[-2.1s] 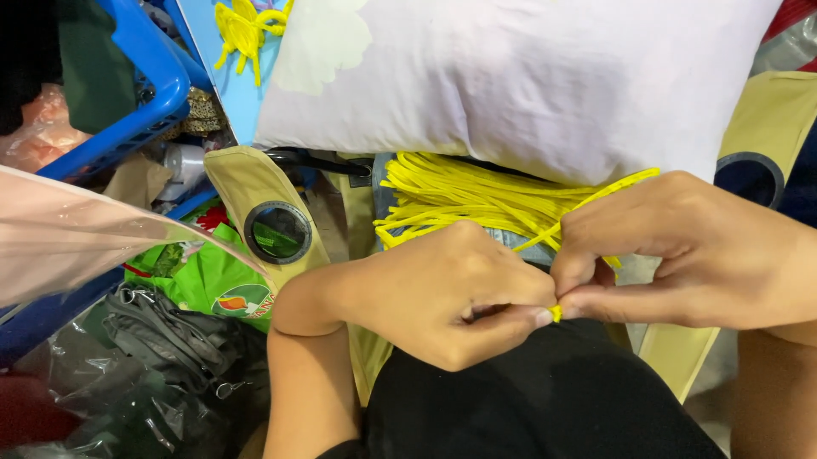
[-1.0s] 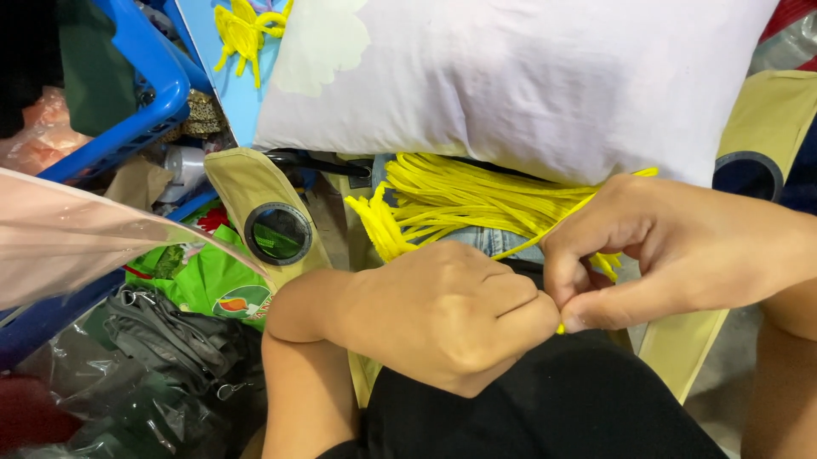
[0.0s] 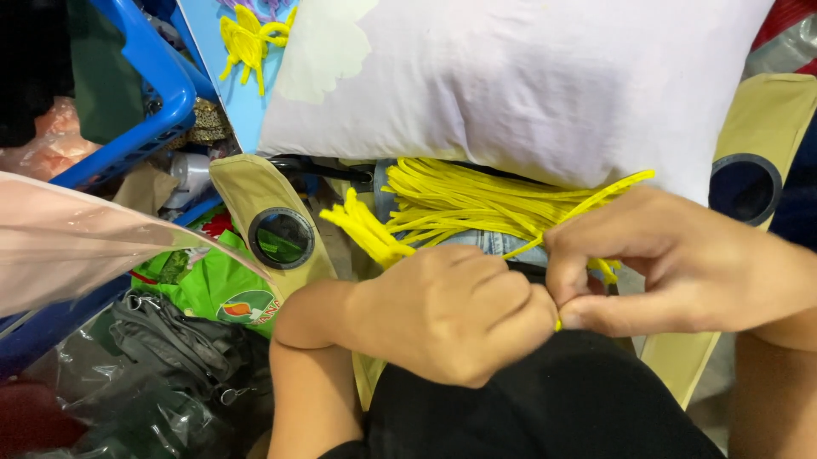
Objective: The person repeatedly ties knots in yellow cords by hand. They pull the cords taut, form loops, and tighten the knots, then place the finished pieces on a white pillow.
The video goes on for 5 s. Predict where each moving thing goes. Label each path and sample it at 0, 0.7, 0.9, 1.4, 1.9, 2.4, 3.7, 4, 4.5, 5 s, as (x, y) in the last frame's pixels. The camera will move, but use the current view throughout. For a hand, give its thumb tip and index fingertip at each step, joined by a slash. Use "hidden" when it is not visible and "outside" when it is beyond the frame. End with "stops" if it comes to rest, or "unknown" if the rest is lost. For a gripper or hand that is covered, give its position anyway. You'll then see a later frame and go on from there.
yellow pipe cleaner craft piece: (386, 249) (524, 269) (510, 266) (505, 286) (501, 289) (498, 288) (506, 327) (507, 333) (509, 341) (515, 352)
left hand: (534, 314)/(527, 304) (558, 296)/(565, 279) (556, 277)/(550, 270) (548, 296)/(547, 301) (543, 306)/(534, 312) (541, 311)/(531, 316) (513, 314)/(542, 325) (507, 318)/(541, 321) (494, 314)/(536, 323) (517, 324)/(530, 325)
right hand: (560, 318)/(581, 319) (569, 284)/(569, 271) (565, 256)/(577, 256) (557, 295)/(542, 279) (556, 306)/(555, 296) (551, 312)/(557, 306) (551, 329)/(546, 313) (550, 330)/(548, 308) (548, 335)/(545, 314) (547, 340)/(547, 315)

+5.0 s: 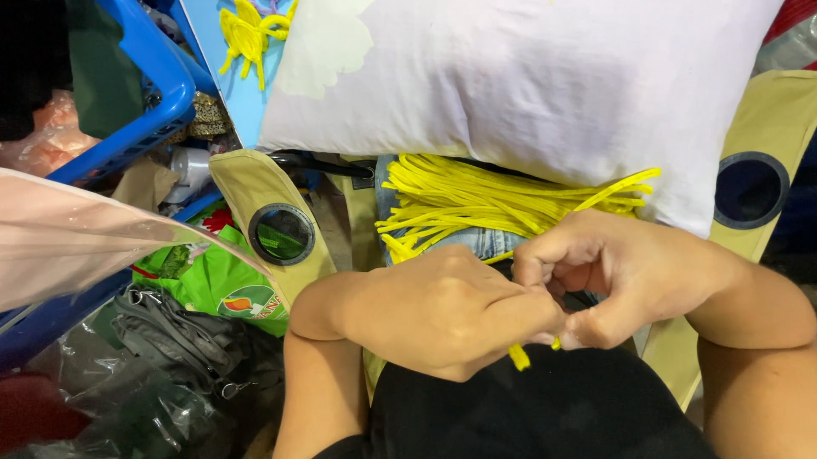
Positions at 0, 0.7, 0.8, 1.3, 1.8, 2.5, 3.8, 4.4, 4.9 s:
left hand: (520, 327)/(534, 328) (536, 340)/(548, 331) (538, 341)/(553, 330) (540, 342)/(555, 339) (541, 343)/(549, 344) (535, 349)/(542, 342) (531, 342)/(529, 332) (531, 334)/(526, 326) (523, 332)/(534, 324)
right hand: (551, 343)/(551, 317) (554, 343)/(549, 326) (556, 343)/(545, 321) (562, 346)/(550, 328) (557, 350)/(555, 333) (558, 346)/(553, 332) (557, 337)/(550, 322) (556, 334)/(549, 325) (558, 326)/(542, 320)

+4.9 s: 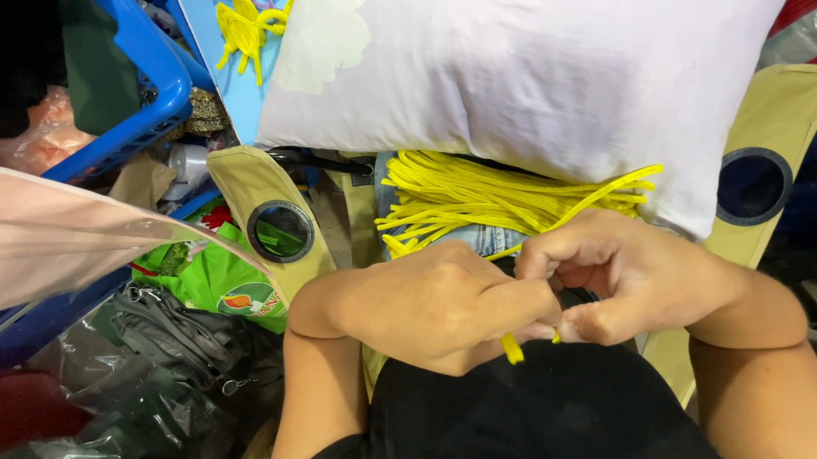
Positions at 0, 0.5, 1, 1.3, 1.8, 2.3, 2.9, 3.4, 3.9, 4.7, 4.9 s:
yellow pipe cleaner craft piece: (512, 347) (508, 339) (513, 337) (513, 339) (516, 338) (521, 336) (518, 333) (520, 335) (527, 327) stops
left hand: (523, 332)/(535, 323) (547, 340)/(554, 331) (554, 322)/(553, 320) (550, 322)/(554, 319) (552, 323)/(555, 315) (552, 322)/(550, 311) (561, 323)/(561, 317) (566, 325)/(561, 321) stops
right hand: (559, 325)/(543, 319) (576, 321)/(561, 317) (577, 310)/(560, 300) (581, 311)/(562, 296) (585, 315)/(564, 295) (579, 307)/(559, 297) (585, 309)/(564, 306) (589, 313)/(568, 307) (601, 305)/(570, 296) (595, 304)/(561, 290) (589, 303)/(564, 301)

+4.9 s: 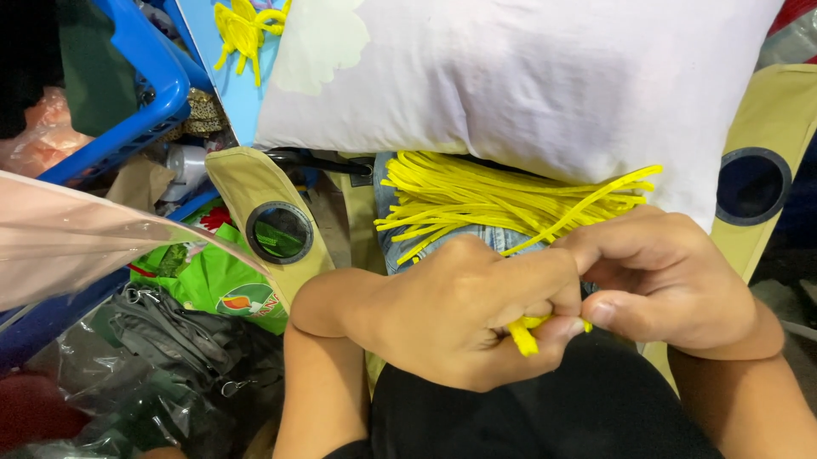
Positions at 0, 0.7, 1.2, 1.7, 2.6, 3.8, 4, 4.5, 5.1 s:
yellow pipe cleaner craft piece: (523, 330) (517, 335) (497, 241) (513, 215) (519, 227) (503, 253) (509, 270) (494, 267) (508, 260)
left hand: (564, 323)/(556, 315) (559, 336)/(558, 326) (543, 245)/(530, 244) (554, 211)/(525, 227) (521, 148)/(545, 209) (557, 224)/(574, 265) (571, 239)/(578, 279) (541, 203)/(555, 230) (547, 195)/(569, 226)
right hand: (585, 303)/(561, 301) (581, 313)/(555, 315) (559, 238)/(573, 219) (558, 219)/(571, 210) (539, 223)/(542, 207) (578, 207)/(570, 215) (605, 214)/(587, 230) (553, 196)/(549, 176) (562, 184)/(568, 177)

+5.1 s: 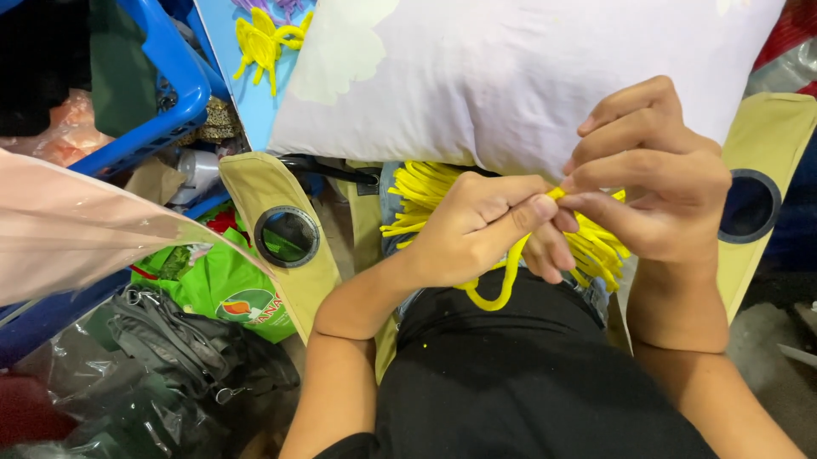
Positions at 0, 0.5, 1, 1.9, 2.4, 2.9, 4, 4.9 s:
yellow pipe cleaner craft piece: (512, 263) (459, 160) (436, 172) (417, 200) (404, 209) (399, 208) (372, 210) (480, 141)
left hand: (550, 202)/(569, 232) (413, 106)/(448, 96) (370, 139)/(403, 123) (347, 157)/(383, 148) (306, 171)/(345, 163) (297, 165)/(336, 161) (237, 177)/(277, 164) (453, 136)/(475, 104)
right hand: (563, 192)/(569, 187) (500, 225)/(473, 156) (457, 212)/(454, 223) (465, 222)/(469, 246) (462, 230)/(466, 252) (446, 225)/(469, 251) (444, 229)/(455, 250) (493, 196)/(477, 218)

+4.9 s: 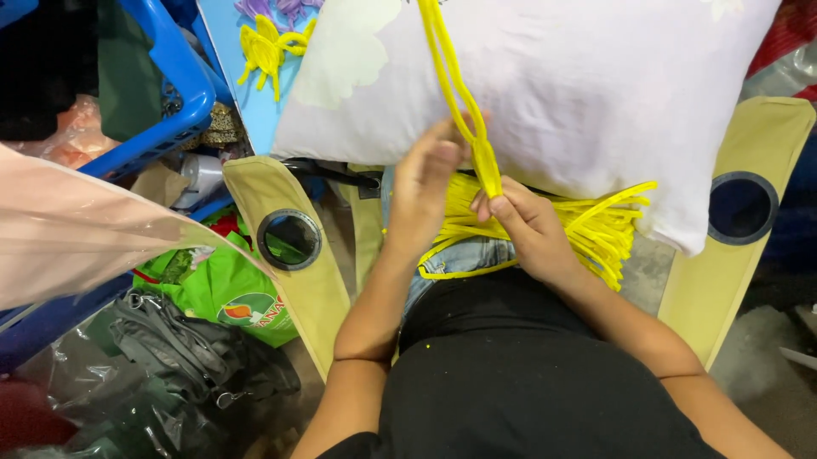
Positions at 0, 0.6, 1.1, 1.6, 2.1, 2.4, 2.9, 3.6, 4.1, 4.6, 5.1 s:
yellow pipe cleaner craft piece: (480, 143) (459, 150) (522, 208) (510, 196) (511, 203) (499, 192) (528, 168) (493, 197) (504, 176) (485, 144) (449, 119)
left hand: (454, 137)/(475, 106) (459, 163)/(471, 181) (499, 225)/(495, 249) (498, 205)/(478, 214) (482, 205)/(481, 206) (505, 197)/(482, 220) (486, 182)/(501, 172) (489, 201)/(495, 215) (469, 187)/(481, 189) (495, 155)/(488, 168) (444, 119)/(479, 113)
right hand: (493, 197)/(477, 219) (498, 196)/(499, 190) (528, 194)/(504, 200) (541, 176)/(529, 193) (516, 202)/(515, 221) (528, 163)/(516, 175) (523, 164)/(543, 196) (506, 177)/(500, 182) (505, 178)/(523, 188) (522, 148)/(545, 156) (494, 177)/(486, 188)

